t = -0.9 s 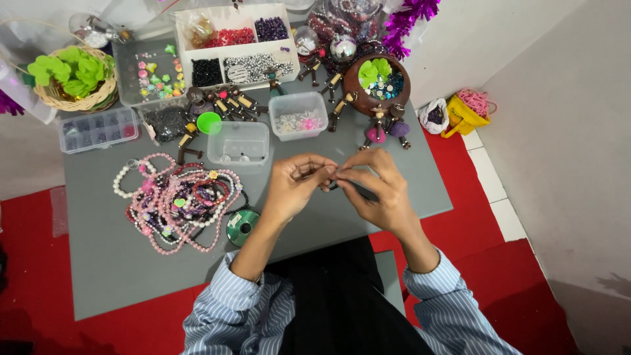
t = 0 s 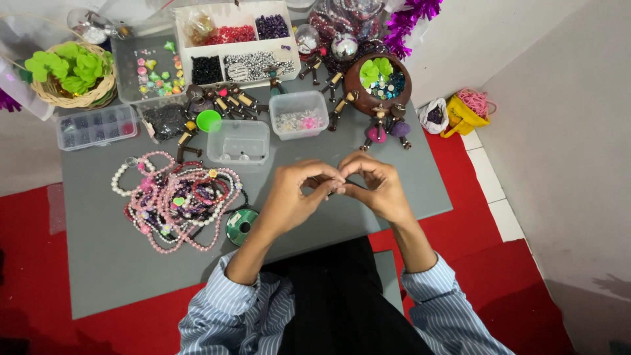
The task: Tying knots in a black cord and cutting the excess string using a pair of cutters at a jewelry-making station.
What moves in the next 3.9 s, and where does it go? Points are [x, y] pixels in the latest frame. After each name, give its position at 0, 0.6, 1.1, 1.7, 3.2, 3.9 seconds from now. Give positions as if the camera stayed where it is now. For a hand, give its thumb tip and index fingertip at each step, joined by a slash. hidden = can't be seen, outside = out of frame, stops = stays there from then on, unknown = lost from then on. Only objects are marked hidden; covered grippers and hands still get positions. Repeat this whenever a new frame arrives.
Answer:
left hand: [338, 181]/[344, 180] [343, 178]/[348, 177] [342, 174]/[346, 176] [333, 171]/[336, 173] [320, 198]/[322, 201] [315, 174]/[317, 175]
right hand: [334, 190]/[337, 179] [342, 185]/[345, 185] [347, 179]/[353, 184] [352, 182]/[373, 171] [351, 171]/[359, 182] [355, 174]/[374, 178]

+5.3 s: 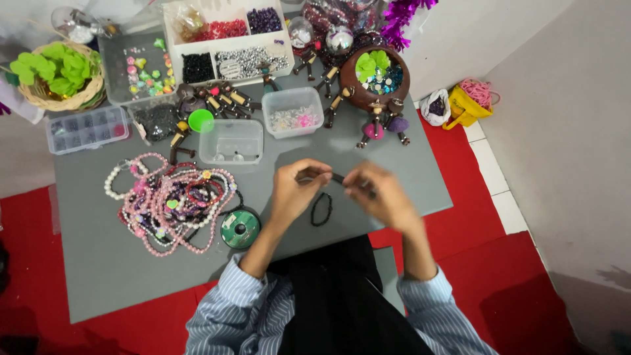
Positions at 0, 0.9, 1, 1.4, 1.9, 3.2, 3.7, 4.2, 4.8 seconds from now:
black beaded bracelet: [321, 209] [317, 207] [318, 205] [318, 207] [329, 193] [330, 193] [331, 198] [338, 199] [342, 197]
left hand: [330, 177]/[330, 169] [301, 222]/[307, 216] [306, 221]/[312, 213] [310, 189]/[311, 182] [327, 196]/[319, 184] [331, 187]/[329, 184] [324, 186]/[324, 183] [343, 192]/[340, 182] [336, 185]/[338, 184]
right hand: [347, 192]/[345, 182] [325, 222]/[324, 218] [322, 222]/[321, 210] [324, 208]/[324, 206] [338, 193]/[332, 196] [337, 192]/[339, 183] [342, 191]/[342, 188] [347, 187]/[345, 185] [361, 164]/[359, 157]

